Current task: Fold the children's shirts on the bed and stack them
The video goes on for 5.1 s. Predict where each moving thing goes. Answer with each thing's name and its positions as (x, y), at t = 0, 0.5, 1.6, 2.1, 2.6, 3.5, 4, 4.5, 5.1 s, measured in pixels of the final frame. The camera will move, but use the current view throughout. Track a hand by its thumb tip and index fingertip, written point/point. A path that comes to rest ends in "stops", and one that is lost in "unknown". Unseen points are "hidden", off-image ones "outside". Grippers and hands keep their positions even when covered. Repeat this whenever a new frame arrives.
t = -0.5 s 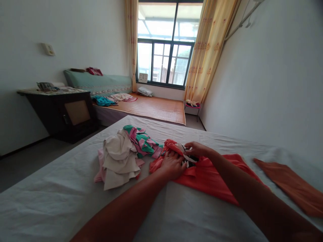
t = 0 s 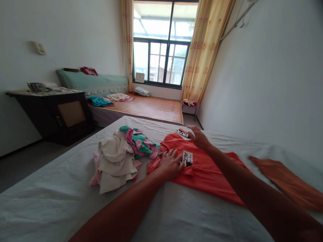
coral red printed T-shirt: (201, 168) (205, 168) (204, 166) (200, 167) (208, 168) (214, 170) (216, 176) (204, 173) (208, 174)
right hand: (188, 134)/(186, 128) (228, 151)/(224, 147) (218, 143)/(218, 140) (188, 135)/(189, 128) (229, 148)/(222, 145) (257, 158)/(253, 156) (268, 174)/(262, 175) (223, 166)/(220, 159) (225, 168)/(221, 160)

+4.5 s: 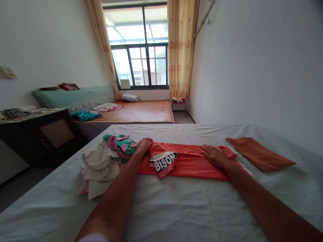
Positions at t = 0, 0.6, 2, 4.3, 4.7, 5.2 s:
coral red printed T-shirt: (188, 162) (190, 161) (192, 162) (181, 164) (172, 164) (174, 163)
left hand: (151, 142)/(152, 141) (154, 170)/(162, 163) (157, 147)/(157, 144) (170, 159)/(170, 152) stops
right hand: (203, 152)/(201, 147) (205, 153)/(202, 147) (176, 149)/(176, 146) (206, 149)/(211, 149) (182, 147)/(188, 149) (198, 159)/(199, 159)

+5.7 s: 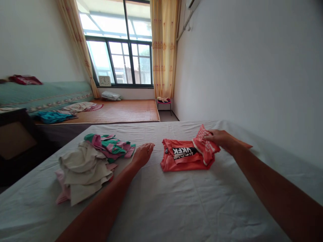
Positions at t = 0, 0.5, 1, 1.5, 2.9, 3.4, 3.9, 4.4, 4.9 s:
coral red printed T-shirt: (189, 154) (179, 157) (180, 156) (181, 153) hidden (231, 142) stops
pink and green striped shirt: (111, 147) (111, 147) (111, 147) (111, 147) (111, 147) (113, 147) (168, 147) (179, 147) (182, 174)
left hand: (153, 145)/(156, 147) (157, 147)/(160, 147) (176, 175)/(182, 165) (176, 175)/(182, 165) (169, 163)/(173, 160) (122, 152)/(124, 153) (176, 155)/(183, 148) (159, 151)/(161, 152) (146, 145)/(147, 147)
right hand: (201, 139)/(199, 137) (171, 137)/(170, 140) (173, 149)/(168, 146) (188, 146)/(190, 144) unknown

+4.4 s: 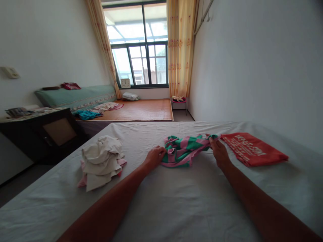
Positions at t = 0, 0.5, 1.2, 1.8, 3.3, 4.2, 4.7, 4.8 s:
pink and green striped shirt: (186, 150) (185, 180) (179, 173) (166, 145) (177, 154) (170, 153) (169, 150) (168, 148)
left hand: (166, 152)/(167, 153) (150, 145)/(153, 147) (160, 147)/(166, 143) (146, 143)/(147, 136) (160, 147)/(163, 146) (141, 169)/(146, 167) stops
right hand: (210, 138)/(206, 136) (213, 149)/(210, 159) (200, 140)/(196, 138) (176, 163)/(171, 160) (203, 142)/(202, 139) (197, 147)/(193, 144) (177, 128)/(175, 125) (180, 119)/(179, 117)

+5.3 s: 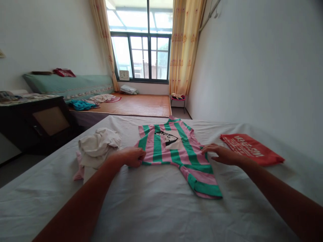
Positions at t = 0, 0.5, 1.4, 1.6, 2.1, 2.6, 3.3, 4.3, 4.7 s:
pink and green striped shirt: (173, 147) (176, 148) (171, 137) (172, 137) (175, 146) (179, 149) (174, 147) (180, 147) (182, 148)
left hand: (138, 164)/(140, 163) (143, 171)/(147, 169) (143, 136)/(140, 135) (149, 142)/(146, 132) (144, 152)/(147, 150) (140, 156)/(140, 159) (146, 147)/(147, 147) (163, 164)/(163, 166) (166, 154)/(167, 152)
right hand: (209, 158)/(201, 155) (216, 163)/(212, 164) (200, 131)/(199, 137) (200, 144)/(200, 141) (207, 143)/(206, 144) (208, 147)/(209, 148) (201, 134)/(197, 132) (213, 155)/(217, 154) (202, 150)/(201, 150)

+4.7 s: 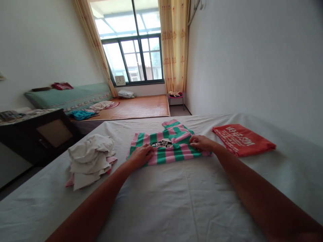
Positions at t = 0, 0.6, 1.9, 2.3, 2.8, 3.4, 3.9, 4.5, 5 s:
left hand: (154, 154)/(156, 152) (131, 168)/(135, 167) (143, 131)/(143, 128) (161, 140)/(160, 143) (171, 139)/(173, 138) (169, 141)/(175, 140) (179, 143)/(180, 141) (184, 142)/(185, 141) (185, 148)/(186, 142)
right hand: (191, 146)/(190, 146) (203, 156)/(198, 155) (181, 118)/(180, 115) (183, 133)/(189, 136) (187, 134)/(186, 131) (194, 137)/(197, 141) (190, 134)/(193, 133) (187, 134)/(185, 135) (190, 135)/(189, 136)

